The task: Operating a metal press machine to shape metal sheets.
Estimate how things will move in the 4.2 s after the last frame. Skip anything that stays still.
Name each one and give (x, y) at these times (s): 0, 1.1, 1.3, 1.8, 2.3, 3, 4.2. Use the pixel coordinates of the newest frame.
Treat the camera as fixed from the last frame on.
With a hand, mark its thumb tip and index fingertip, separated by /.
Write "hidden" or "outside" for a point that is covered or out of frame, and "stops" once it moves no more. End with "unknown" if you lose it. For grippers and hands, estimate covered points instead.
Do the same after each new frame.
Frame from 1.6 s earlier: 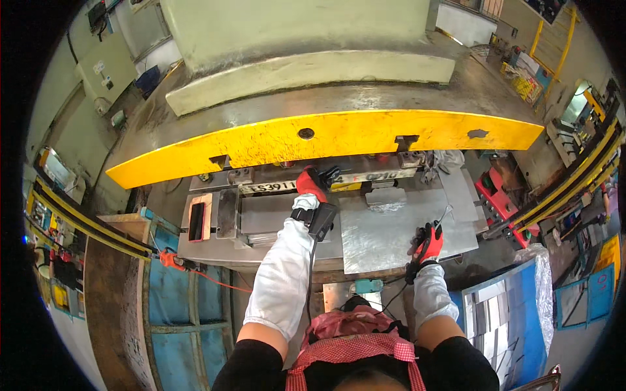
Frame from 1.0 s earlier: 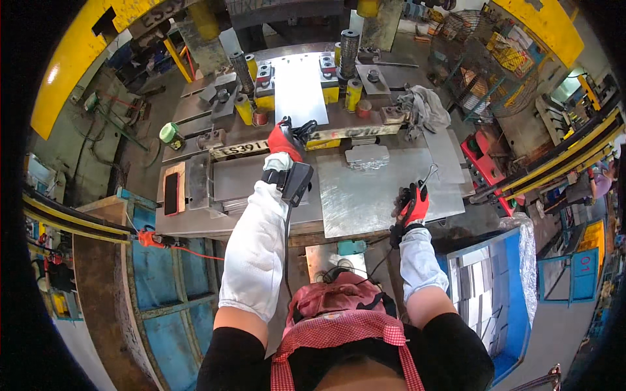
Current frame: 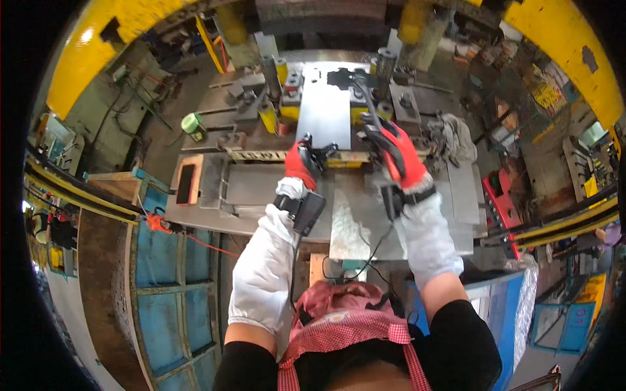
metal pick-up wand with round tip: (372, 109) (401, 184) (412, 198) (429, 219) (435, 221) stops
rectangular metal sheet: (325, 109) (326, 105) (343, 94) (326, 92) (333, 91) stops
small stamped metal plate: (345, 78) (388, 182) stops
left hand: (305, 132)/(315, 131) (302, 129)/(312, 129) (325, 113)/(336, 116) (313, 117)/(315, 118) (252, 203)/(249, 192) (257, 235)/(249, 220) (254, 232)/(248, 219)
right hand: (378, 138)/(371, 120) (401, 207)/(396, 192) (409, 217)/(407, 203) (422, 227)/(418, 223) (428, 227)/(426, 222) stops

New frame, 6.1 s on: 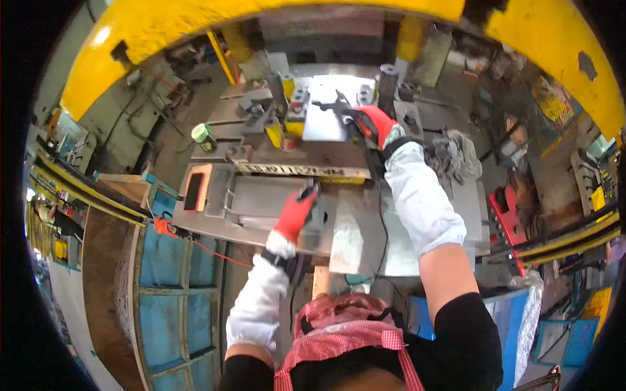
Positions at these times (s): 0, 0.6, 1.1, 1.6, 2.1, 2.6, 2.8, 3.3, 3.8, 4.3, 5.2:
metal pick-up wand with round tip: (352, 112) (407, 217) (419, 206) (359, 216) (340, 126) (412, 169) (441, 231) (440, 239) stops
rectangular metal sheet: (328, 112) (317, 111) (295, 175) (323, 210) (317, 129) (320, 124) stops
small stamped metal plate: (335, 105) (379, 197) stops
left hand: (307, 199)/(306, 194) (316, 132)/(324, 128) (249, 177)/(249, 170) (268, 163)/(289, 164) (300, 158)/(315, 154) (304, 156)/(317, 153) (306, 152)/(319, 151) (306, 152)/(322, 151) (310, 151)/(320, 150) (304, 150)/(319, 150) (301, 152)/(315, 153)
right hand: (346, 114)/(344, 121) (411, 237)/(406, 223) (414, 238)/(416, 213) (370, 247)/(364, 214) (339, 131)/(338, 135) (398, 186)/(406, 173) (427, 238)/(433, 230) (432, 241)/(428, 243) stops

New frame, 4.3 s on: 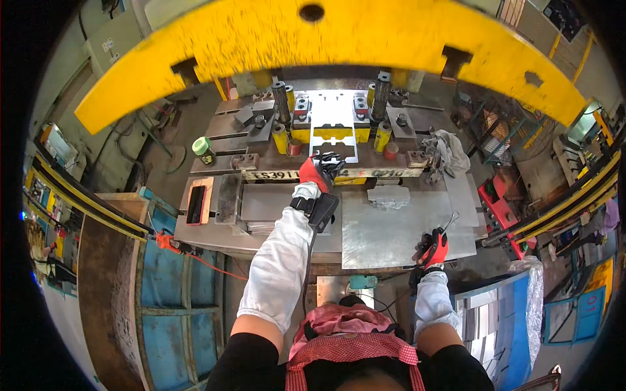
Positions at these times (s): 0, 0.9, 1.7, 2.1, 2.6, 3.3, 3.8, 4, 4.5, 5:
metal pick-up wand with round tip: (446, 228) (446, 229) (351, 113) (389, 147) (406, 212) (427, 197) (437, 202) (364, 200) (338, 188) (387, 219)
rectangular metal sheet: (334, 127) (335, 129) (332, 128) (305, 171) (113, 282) hidden hidden hidden hidden hidden
rectangular metal sheet: (268, 203) (268, 203) (268, 203) (268, 203) (268, 203) (268, 203) (268, 203) (268, 203) (282, 198) (325, 167)
small stamped metal plate: hidden hidden (334, 97) (366, 124) (388, 193) stops
left hand: (316, 151)/(329, 151) (314, 152)/(327, 153) (316, 155)/(328, 154) (297, 219)/(297, 204) (130, 281)/(130, 279) (373, 201)/(370, 195) (347, 212)/(346, 208) (324, 247)/(325, 242) (294, 220)/(301, 216) (316, 187)/(318, 183)
right hand: (438, 231)/(434, 234) (437, 232)/(435, 232) (361, 142)/(359, 135) (398, 171)/(392, 161) (409, 227)/(405, 220) (423, 207)/(421, 199) (424, 215)/(427, 202) (372, 222)/(370, 204) (351, 207)/(345, 194) (393, 251)/(383, 231)

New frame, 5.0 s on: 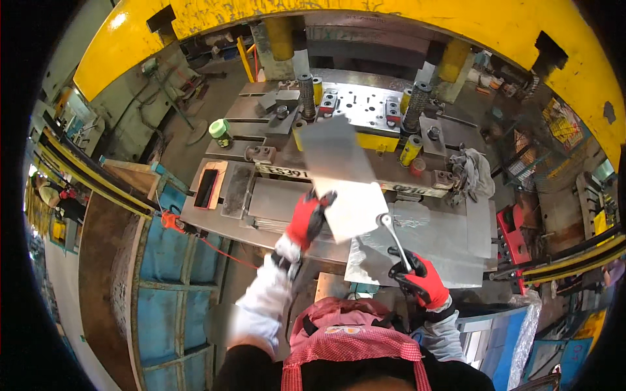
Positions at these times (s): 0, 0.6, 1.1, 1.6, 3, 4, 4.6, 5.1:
metal pick-up wand with round tip: (398, 244) (392, 205) (389, 196) (433, 203) (456, 247) stops
rectangular metal sheet: (340, 179) (359, 141) (357, 130) (367, 133) (356, 131) (353, 128) (361, 124) (357, 131)
left hand: (328, 196)/(330, 191) (340, 145)/(338, 150) (333, 157)/(350, 158) (340, 161)/(346, 164) (339, 153)/(361, 166) (339, 156)/(350, 158) (342, 155)/(356, 159) (337, 152)/(355, 157)
right hand: (398, 279)/(391, 255) (395, 235)/(391, 211) (398, 225)/(390, 210) (416, 227)/(417, 212) (443, 249)/(444, 249) (444, 248)/(441, 249) (444, 249)/(449, 245) (444, 249)/(443, 252)

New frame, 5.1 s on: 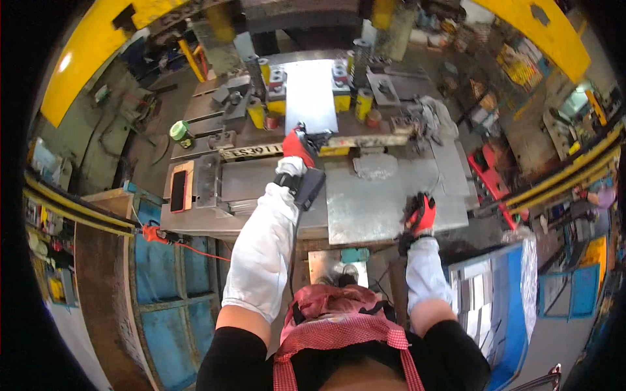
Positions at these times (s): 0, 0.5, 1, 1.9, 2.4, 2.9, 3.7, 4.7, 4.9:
metal pick-up wand with round tip: (431, 193) (332, 79) (401, 152) (406, 182) (430, 196) stops
rectangular metal sheet: (310, 97) (309, 97) (307, 101) (307, 88) stops
small stamped metal plate: hidden (310, 64) (379, 122) (375, 162) stops
left hand: (294, 120)/(313, 122) (292, 123)/(311, 130) (295, 125)/(308, 125) (289, 112)/(296, 115) (284, 155)/(286, 147) (257, 243)/(247, 224) stops
right hand: (422, 194)/(421, 197) (330, 97)/(326, 97) (404, 171)/(395, 159) (401, 202)/(398, 187) (419, 205)/(420, 200) (423, 201)/(421, 202) (423, 200)/(420, 202) (421, 200)/(420, 198) (422, 200)/(421, 196)

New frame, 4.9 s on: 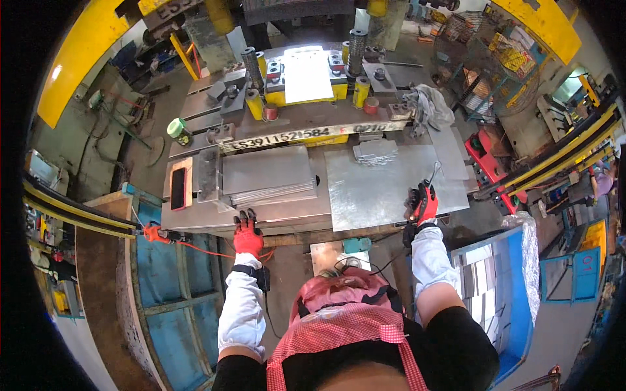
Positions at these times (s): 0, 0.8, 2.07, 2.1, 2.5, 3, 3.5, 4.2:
metal pick-up wand with round tip: (430, 182) (329, 71) (400, 150) (393, 148) (349, 171) (334, 85) (343, 81) (432, 179)
rectangular metal sheet: (307, 75) (307, 75) (288, 140) (290, 148) (318, 179) (310, 88) stops
small stamped metal plate: hidden (313, 63) (374, 144) stops
left hand: (260, 232)/(251, 215) (261, 230)/(253, 217) (235, 133)/(231, 126) (244, 133)/(242, 126) (278, 126)/(287, 121) (295, 120)/(313, 114) (297, 115)/(310, 112) (299, 114)/(312, 112)
right hand: (422, 185)/(421, 182) (321, 70)/(325, 80) (403, 184)/(399, 155) (399, 182)/(393, 152) (371, 200)/(355, 170) (337, 95)/(332, 90) (343, 93)/(340, 91) (424, 182)/(419, 187)

